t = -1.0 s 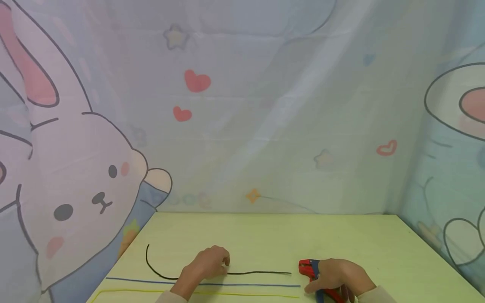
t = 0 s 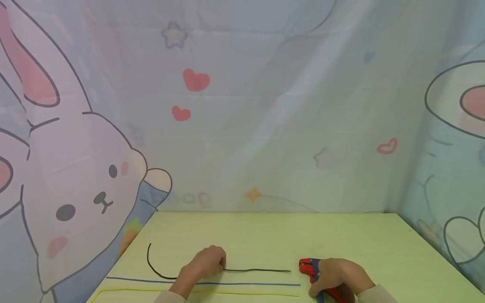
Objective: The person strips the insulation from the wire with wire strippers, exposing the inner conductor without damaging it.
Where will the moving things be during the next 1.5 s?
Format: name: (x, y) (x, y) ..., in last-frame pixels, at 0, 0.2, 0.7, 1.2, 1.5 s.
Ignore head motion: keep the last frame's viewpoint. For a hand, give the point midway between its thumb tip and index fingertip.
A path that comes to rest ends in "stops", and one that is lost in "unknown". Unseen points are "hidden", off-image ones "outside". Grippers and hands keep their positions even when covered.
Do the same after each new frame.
red and blue wire stripper: (319, 282) (319, 282) (319, 282) (321, 273) (321, 266)
right hand: (311, 279) (311, 279) (314, 281) (315, 273) (314, 265)

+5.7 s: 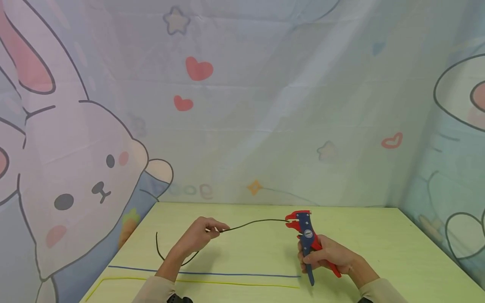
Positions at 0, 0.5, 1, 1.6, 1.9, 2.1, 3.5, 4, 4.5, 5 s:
red and blue wire stripper: (311, 239) (310, 238) (309, 238) (308, 238) (310, 237) (311, 238) (313, 236) (318, 234) (323, 231) (322, 232)
black wire: (210, 236) (212, 237) (213, 240) (212, 238) (213, 236) (213, 236) (212, 237) (212, 237) (213, 249) (209, 260)
left hand: (224, 226) (226, 228) (227, 231) (226, 231) (229, 228) (230, 228) (229, 228) (230, 230) (232, 239) (229, 247)
right hand: (296, 246) (295, 246) (294, 245) (292, 244) (294, 245) (295, 246) (296, 244) (301, 240) (306, 235) (305, 235)

